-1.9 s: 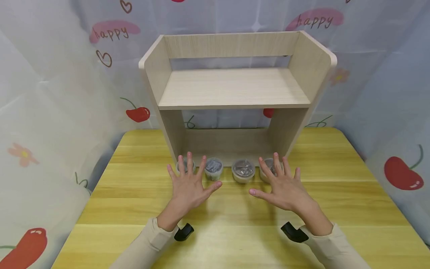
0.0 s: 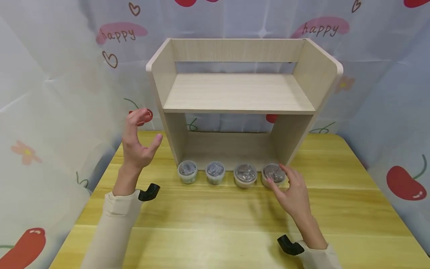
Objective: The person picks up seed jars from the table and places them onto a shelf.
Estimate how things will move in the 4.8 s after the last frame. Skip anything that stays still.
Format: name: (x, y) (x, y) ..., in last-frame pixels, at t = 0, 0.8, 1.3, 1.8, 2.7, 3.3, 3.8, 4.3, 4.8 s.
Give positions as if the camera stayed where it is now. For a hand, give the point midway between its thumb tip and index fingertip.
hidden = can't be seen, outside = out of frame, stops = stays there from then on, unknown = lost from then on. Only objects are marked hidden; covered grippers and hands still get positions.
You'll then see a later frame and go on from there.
left hand: (156, 122) (150, 97) (150, 88) (153, 78) (157, 67) stops

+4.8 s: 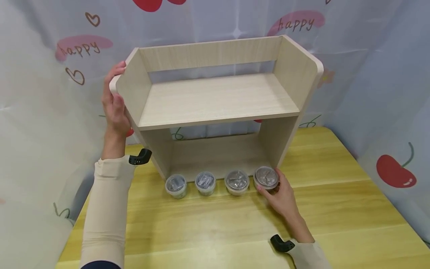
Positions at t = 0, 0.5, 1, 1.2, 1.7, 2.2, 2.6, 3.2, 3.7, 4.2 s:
clear seed jar with yellow label: (266, 179) (266, 180) (267, 180) (268, 181) (271, 181) (274, 180) (274, 179) (276, 176) (276, 172) (276, 171)
right hand: (269, 178) (269, 179) (269, 180) (271, 180) (273, 180) (276, 179) (277, 178) (278, 175) (279, 172) (278, 169)

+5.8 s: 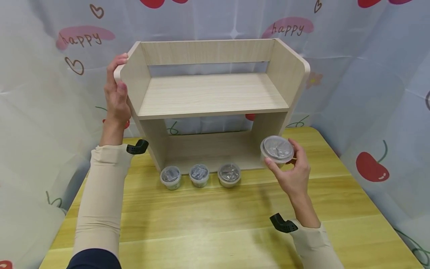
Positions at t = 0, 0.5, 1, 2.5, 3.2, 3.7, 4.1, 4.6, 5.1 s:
clear seed jar with yellow label: (277, 151) (280, 148) (284, 143) (284, 129) (289, 115) (290, 108) (286, 106) (281, 103) (277, 100)
right hand: (281, 150) (283, 146) (287, 141) (288, 125) (292, 111) (293, 104) (289, 100) (284, 97) (279, 94)

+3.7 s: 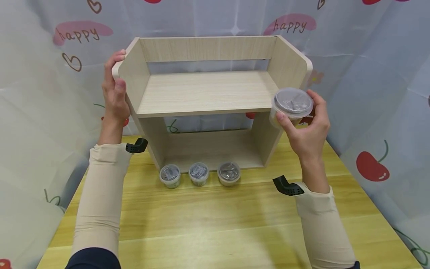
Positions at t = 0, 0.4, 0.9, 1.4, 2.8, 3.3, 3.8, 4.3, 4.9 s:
clear seed jar with yellow label: (292, 107) (287, 105) (282, 102) (278, 99) (268, 94) (265, 91) (264, 90) stops
right hand: (294, 103) (290, 99) (285, 96) (281, 93) (273, 87) (269, 85) (268, 83) (267, 82) (266, 80)

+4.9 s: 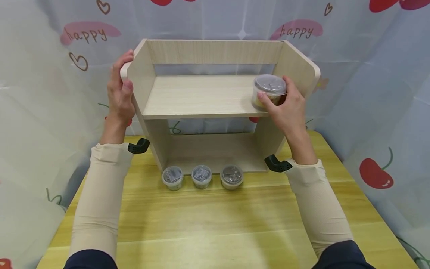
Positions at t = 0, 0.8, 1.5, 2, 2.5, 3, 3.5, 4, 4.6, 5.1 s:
right hand: (273, 85) (274, 83) (280, 86) (288, 93) (292, 104) (289, 115) (283, 126) (280, 137) (276, 145) (269, 152)

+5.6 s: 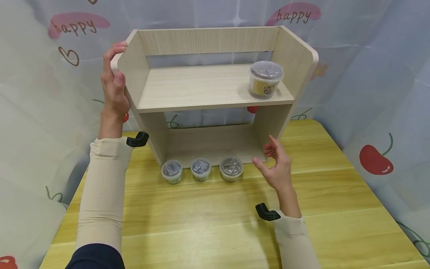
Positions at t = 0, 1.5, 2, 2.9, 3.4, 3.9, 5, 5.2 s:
clear seed jar with gray lid: (231, 169) (231, 169) (231, 169) (231, 169) (231, 169) (231, 170) (237, 163) (237, 163)
right hand: (264, 149) (243, 159) (239, 163) (236, 167) (235, 168) (234, 169) (239, 163) (240, 162)

